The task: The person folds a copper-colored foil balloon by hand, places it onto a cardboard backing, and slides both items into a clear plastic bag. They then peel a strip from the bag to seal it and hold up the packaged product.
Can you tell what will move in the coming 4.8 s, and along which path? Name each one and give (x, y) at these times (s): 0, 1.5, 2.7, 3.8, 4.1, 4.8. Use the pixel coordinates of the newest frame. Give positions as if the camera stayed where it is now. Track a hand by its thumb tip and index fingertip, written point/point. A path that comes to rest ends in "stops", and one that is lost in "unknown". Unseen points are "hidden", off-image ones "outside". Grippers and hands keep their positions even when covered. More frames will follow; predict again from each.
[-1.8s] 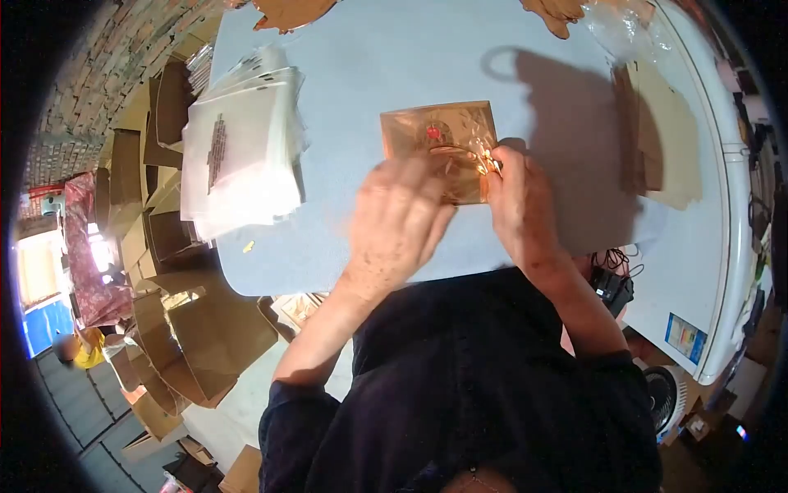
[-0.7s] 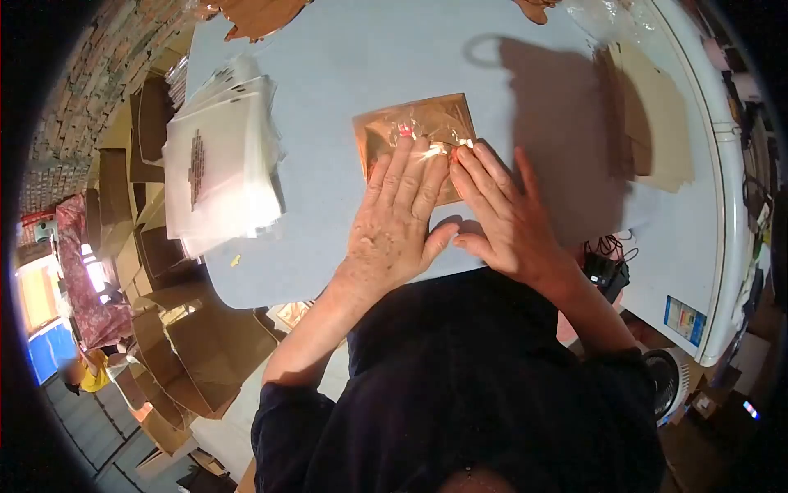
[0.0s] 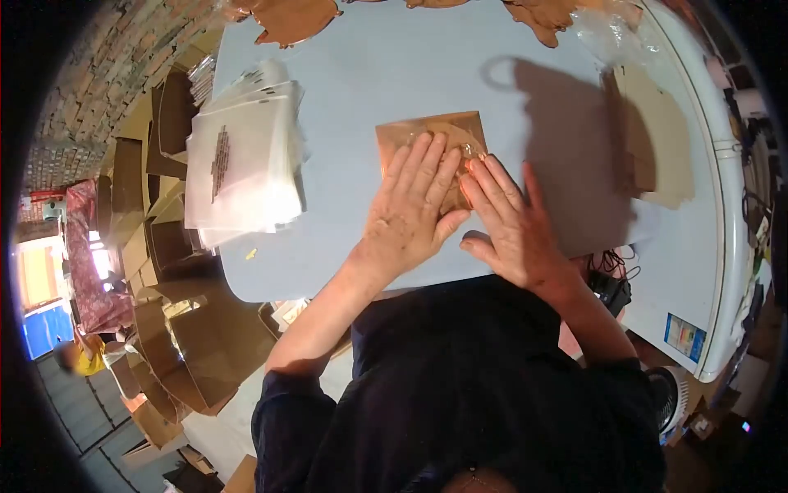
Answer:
folded copper foil balloon: (432, 163) (445, 163) (448, 163) stops

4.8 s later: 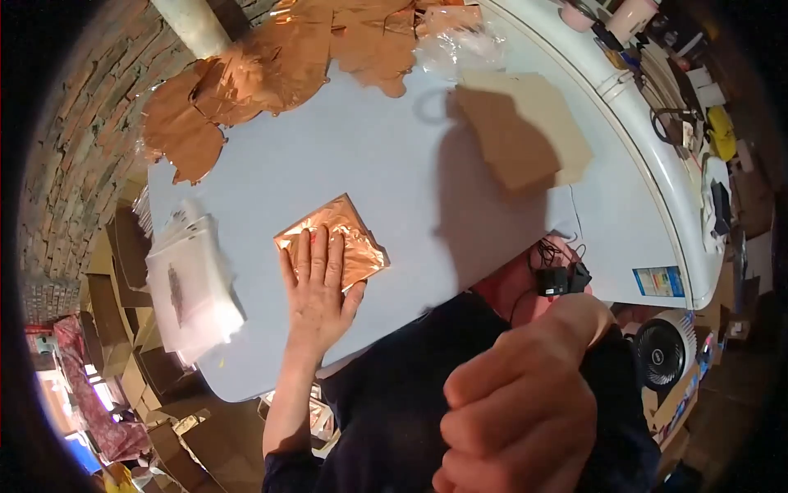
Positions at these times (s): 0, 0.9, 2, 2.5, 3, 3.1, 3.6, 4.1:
tan cardboard backing sheet: (524, 131) (524, 131) (524, 131) (527, 126) (521, 127) (515, 128) (350, 161) (336, 171)
right hand: (450, 450)/(456, 432) (706, 146)/(718, 141) (367, 232)/(353, 214) (476, 140)/(485, 109) (498, 156)/(496, 151) (506, 148)/(504, 146) (345, 208)/(334, 197) (318, 207)/(316, 210)

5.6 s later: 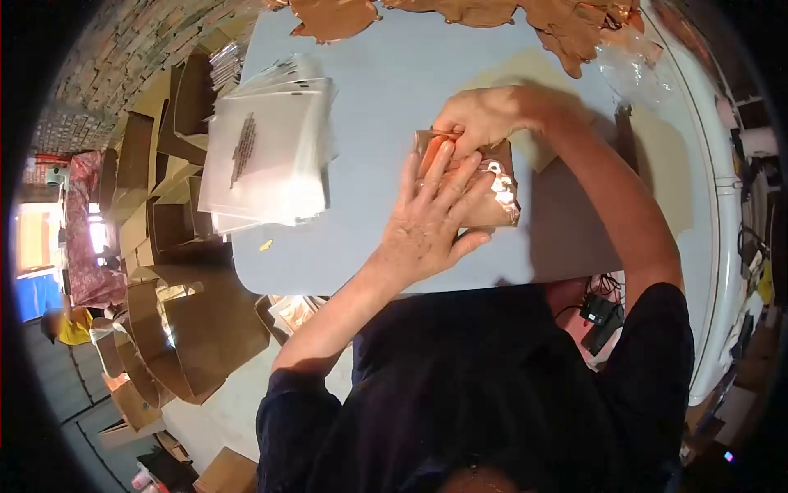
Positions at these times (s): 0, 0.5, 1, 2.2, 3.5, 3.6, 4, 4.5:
folded copper foil balloon: (467, 180) (448, 182) (439, 190) (335, 181) (466, 176) (477, 191) (475, 218) (485, 206)
tan cardboard backing sheet: (527, 108) (527, 108) (527, 108) (491, 193) (473, 205) (472, 214) (464, 208) (469, 205)
left hand: (486, 240)/(489, 177) (433, 222)/(381, 140) (421, 198)/(388, 137) (316, 209)/(317, 195) (436, 198)/(430, 183) (447, 206)/(435, 195) (446, 220)/(452, 213) (449, 217)/(465, 202)
right hand: (456, 161)/(452, 156) (444, 158)/(436, 158) (432, 170)/(426, 165) (493, 149)/(498, 128) (509, 130)/(489, 141) (502, 154)/(480, 149) (497, 167)/(486, 149) (503, 164)/(495, 144)

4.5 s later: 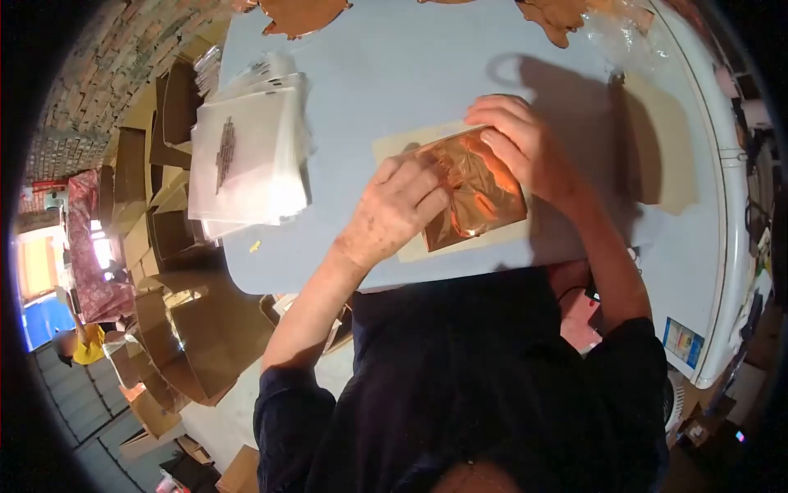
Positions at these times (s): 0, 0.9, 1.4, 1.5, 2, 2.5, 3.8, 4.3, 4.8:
folded copper foil balloon: (468, 190) (452, 190) (461, 183) (461, 182) (459, 182) (460, 182) (456, 188) stops
left hand: (432, 203)/(446, 187) (440, 206)/(416, 151) (478, 204)/(452, 138) (493, 204)/(464, 135) (495, 202)/(469, 136) (495, 203)/(476, 136) (501, 201)/(494, 138) stops
right hand: (485, 143)/(474, 123) (488, 163)/(474, 133) (487, 165)/(479, 134) (487, 166)/(480, 135) (512, 146)/(506, 107) (523, 150)/(513, 121) (512, 137)/(511, 133) (511, 135)/(512, 138) (501, 138)/(509, 134)

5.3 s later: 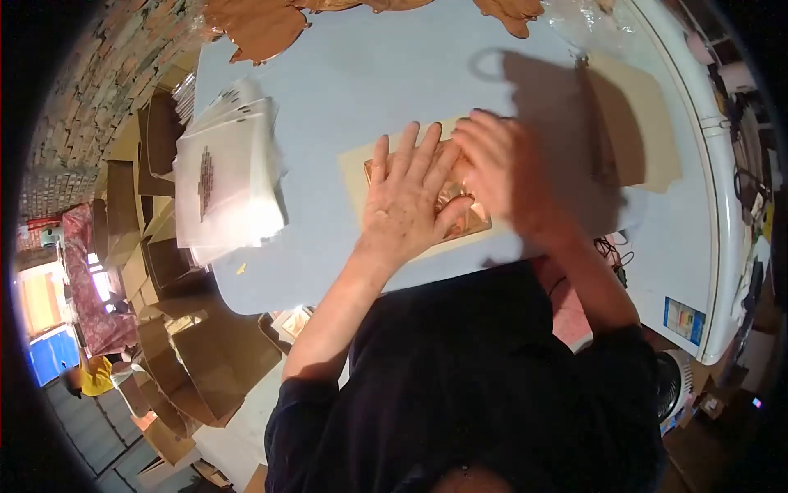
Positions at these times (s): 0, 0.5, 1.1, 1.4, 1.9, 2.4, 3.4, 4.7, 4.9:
white ribbon strand: hidden hidden hidden hidden hidden hidden hidden (424, 299) (426, 320)
left hand: (466, 199)/(454, 142) (453, 192)/(444, 137) (458, 190)/(443, 136) (356, 246)/(353, 220) (389, 300)/(386, 288) (392, 305)/(390, 298) (409, 297)/(405, 293) (415, 303)/(408, 300) (430, 334)/(419, 336)
right hand: (463, 176)/(461, 139) (465, 187)/(480, 132) unknown

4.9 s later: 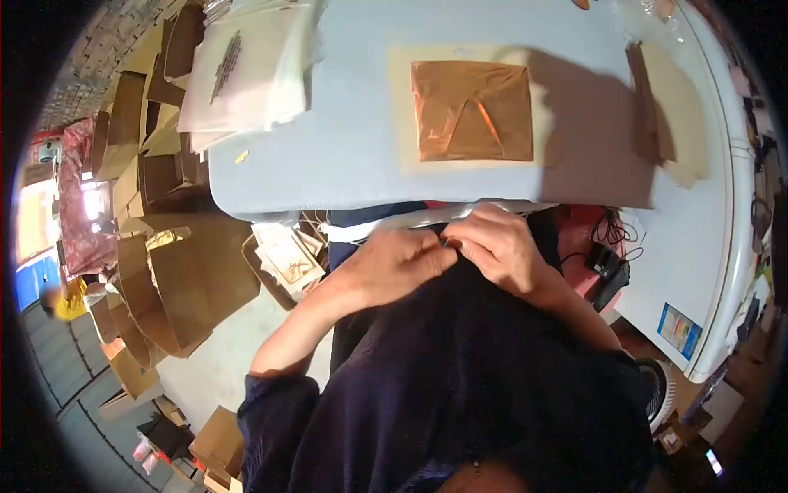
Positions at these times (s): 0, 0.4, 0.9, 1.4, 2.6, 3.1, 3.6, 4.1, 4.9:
white ribbon strand: (446, 242) (563, 223) (542, 213) (488, 139) (446, 125) (459, 142) (455, 125) (471, 132) (463, 136)
left hand: (449, 257)/(434, 260) (566, 248)/(592, 226) (498, 308)/(525, 262) (517, 175)/(506, 129) (456, 148)/(462, 115) (471, 166)/(487, 134) (466, 140)/(473, 115) (463, 148)/(478, 154) (432, 121)/(432, 105)
right hand: (457, 244)/(452, 230) (489, 211)/(423, 228) (600, 105)/(577, 104) (447, 164)/(443, 166) (441, 241)/(435, 232) (455, 142)/(448, 143) (432, 187)/(436, 195) (479, 115)/(476, 120) (490, 126)/(470, 142)

